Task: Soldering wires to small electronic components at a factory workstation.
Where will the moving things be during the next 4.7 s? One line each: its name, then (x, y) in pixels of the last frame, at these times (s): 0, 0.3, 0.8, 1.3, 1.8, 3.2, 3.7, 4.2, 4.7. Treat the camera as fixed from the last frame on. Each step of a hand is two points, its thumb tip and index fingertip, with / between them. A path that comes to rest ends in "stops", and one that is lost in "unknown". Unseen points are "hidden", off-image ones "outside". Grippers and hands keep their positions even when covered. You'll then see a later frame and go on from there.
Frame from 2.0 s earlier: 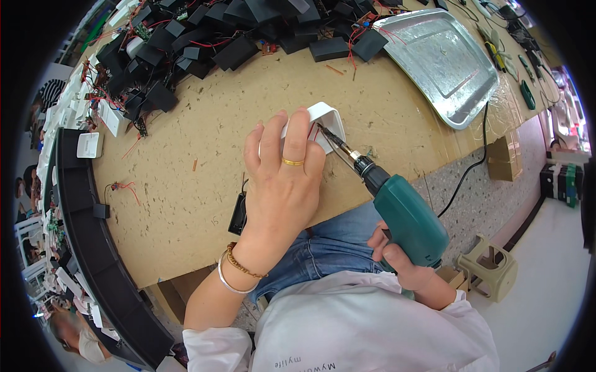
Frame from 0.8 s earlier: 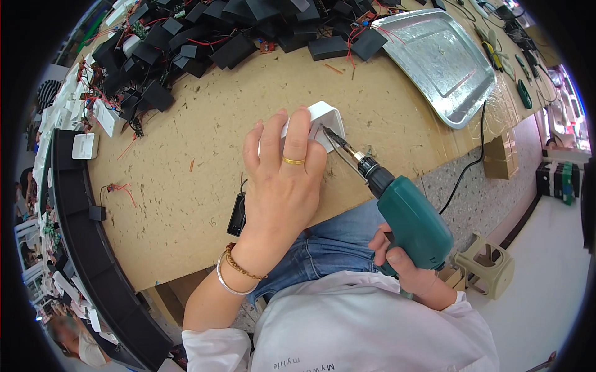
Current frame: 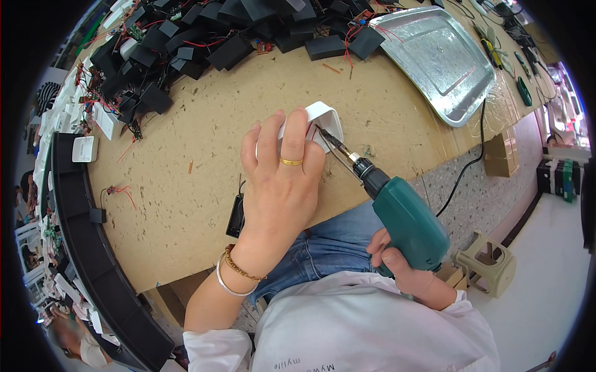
green soldering gun: (399, 209) (399, 210) (400, 214) (401, 214) (432, 239) (426, 170) (432, 188) stops
white plastic case: (85, 149) (85, 149) (85, 149) (85, 149) (85, 149) (85, 149) (90, 142) (240, 138) (200, 134)
right hand: (379, 255)/(373, 231) (382, 255)/(375, 229) (378, 257)/(373, 239) (380, 258)/(374, 233) (396, 289)/(389, 253) (413, 207)/(395, 183) (418, 227)/(406, 197) (412, 225)/(399, 192) (413, 229)/(400, 194)

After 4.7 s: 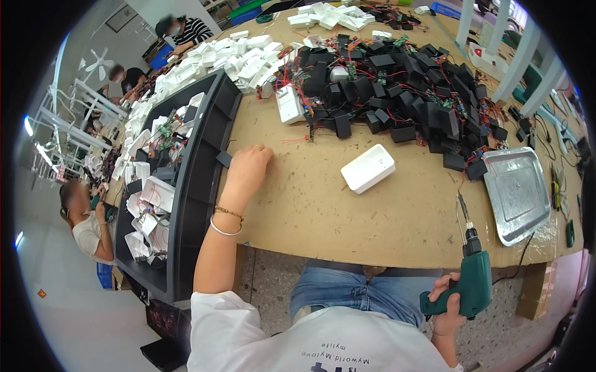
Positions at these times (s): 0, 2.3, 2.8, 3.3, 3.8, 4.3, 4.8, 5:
green soldering gun: (474, 272) (470, 281) (491, 280) (470, 278) (461, 276) (460, 273) (460, 272) (473, 269)
black component with red wires: (224, 159) (500, 92) (407, 76) (319, 82) (259, 96) (279, 109) (304, 214) (358, 230)
left hand: (258, 158)/(268, 150) (507, 25)/(503, 35) (301, 34)/(298, 43) (275, 89)/(273, 89) (290, 91)/(286, 95) (259, 54)/(265, 54) (347, 155)/(351, 163) (379, 200)/(382, 209)
right hand: (454, 295)/(454, 274) (454, 298)/(452, 281) (475, 297)/(472, 279) (450, 300)/(450, 279) (439, 298)/(439, 277) (440, 296)/(440, 276) (439, 298)/(438, 274) (424, 290)/(443, 262)

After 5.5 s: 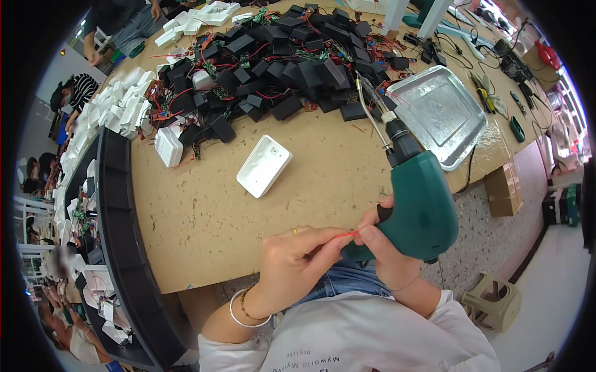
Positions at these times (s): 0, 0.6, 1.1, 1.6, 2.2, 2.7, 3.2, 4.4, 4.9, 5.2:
green soldering gun: (417, 186) (433, 196) (439, 200) (426, 217) (400, 254) (400, 257) (415, 243) (420, 240) (438, 230) (441, 228)
white plastic case: (264, 166) (264, 166) (299, 176) (307, 182) (314, 182) (322, 169) (343, 167) (344, 152) (347, 164) (342, 175)
black component with red wires: (345, 236) (335, 228) (292, 259) (293, 264) (299, 264) (307, 266) (318, 244) (329, 226) (300, 246) (303, 245)
left hand: (336, 239)/(341, 234) (314, 227)/(321, 224) (300, 186)/(293, 184) (305, 190)/(297, 192) (304, 189)/(297, 191) (320, 191)/(312, 189) (321, 174)/(315, 169) (340, 188)/(336, 175) (330, 170)/(300, 156) (328, 181)/(317, 169)
right hand: (360, 228)/(373, 204) (367, 227)/(380, 209) (383, 228)/(403, 200) (379, 241)/(386, 235) (369, 277)/(373, 261) (370, 279)/(375, 258) (388, 274)/(391, 239) (394, 271)/(394, 237) (406, 258)/(410, 226) (413, 254)/(415, 224)

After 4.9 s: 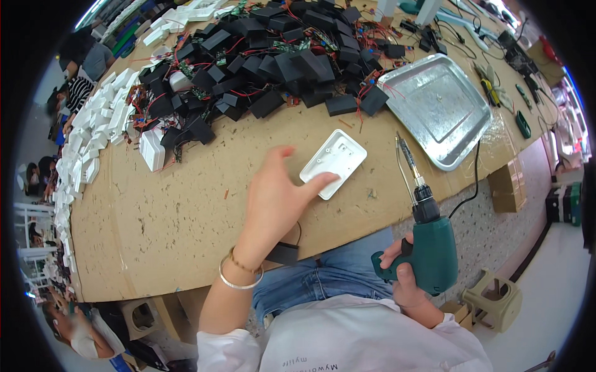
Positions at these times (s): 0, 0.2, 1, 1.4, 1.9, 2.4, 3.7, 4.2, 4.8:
green soldering gun: (433, 238) (437, 237) (436, 231) (399, 193) (409, 185) (439, 209) hidden (379, 234) (381, 232)
white plastic case: (333, 164) (329, 176) (301, 161) (301, 161) (301, 161) (313, 163) stops
black component with red wires: (283, 252) (287, 250) (275, 260) (315, 280) (278, 251) (318, 166) (309, 167) stops
left hand: (315, 170)/(283, 155) (314, 182)/(303, 169) (280, 179)/(291, 166) (337, 245)/(348, 247) (297, 196)/(296, 196) (311, 175)/(303, 174) stops
right hand: (396, 269)/(403, 232) (404, 264)/(409, 230) (394, 260)/(403, 222) (342, 234)/(353, 212) (346, 213)/(348, 209) (378, 231)/(400, 196) unknown

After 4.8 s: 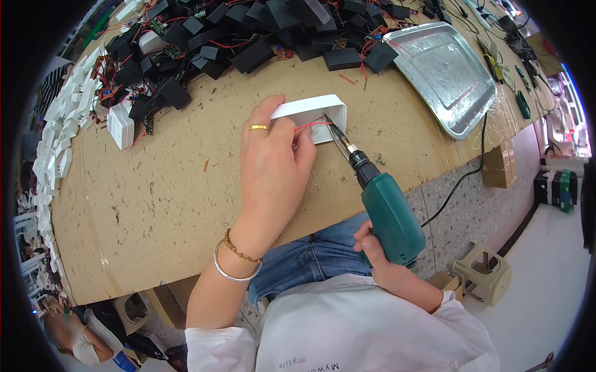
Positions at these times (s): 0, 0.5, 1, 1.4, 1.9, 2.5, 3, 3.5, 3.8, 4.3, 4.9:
green soldering gun: (386, 203) (389, 209) (395, 213) (426, 245) (422, 242) (394, 225) (387, 202) (385, 199) (385, 197) (390, 193) (393, 196)
white plastic case: (308, 120) (309, 120) (310, 120) (310, 120) (315, 117) (321, 116) stops
black component with red wires: (305, 126) (306, 126) (306, 126) (307, 126) (318, 120) (320, 114) stops
left hand: (304, 133)/(293, 140) (303, 135)/(293, 140) (303, 133)/(293, 138) (307, 135)/(296, 134) (312, 132)/(299, 130) (316, 123)/(309, 119) stops
right hand: (356, 241)/(364, 220) (358, 245)/(366, 225) (361, 248)/(366, 231) (392, 289)/(390, 243) (381, 278)/(380, 245) (358, 257)/(368, 236) (353, 240)/(364, 218) (352, 236)/(363, 214) (353, 233)/(363, 213) (358, 230)/(361, 214) (362, 231)/(364, 211)

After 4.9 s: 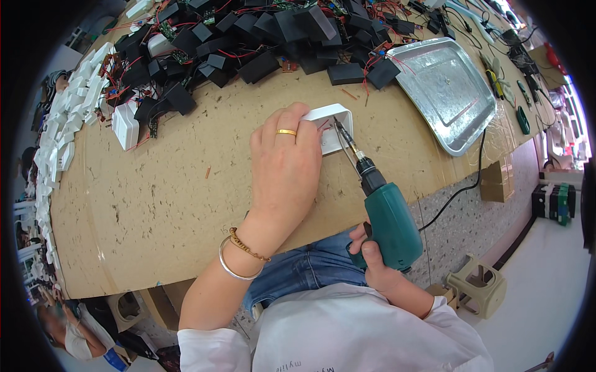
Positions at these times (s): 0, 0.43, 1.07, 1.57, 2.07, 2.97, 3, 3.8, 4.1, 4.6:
green soldering gun: (388, 210) (386, 209) (388, 207) (404, 222) (415, 227) (389, 208) stops
right hand: (357, 243)/(360, 224) (356, 241)/(360, 222) (360, 239)/(359, 228) (374, 257)/(367, 235) (388, 266)/(379, 230) (360, 243)/(361, 227) (360, 243)/(361, 226) (368, 241)/(361, 220) (368, 241)/(365, 211) (370, 246)/(365, 212)

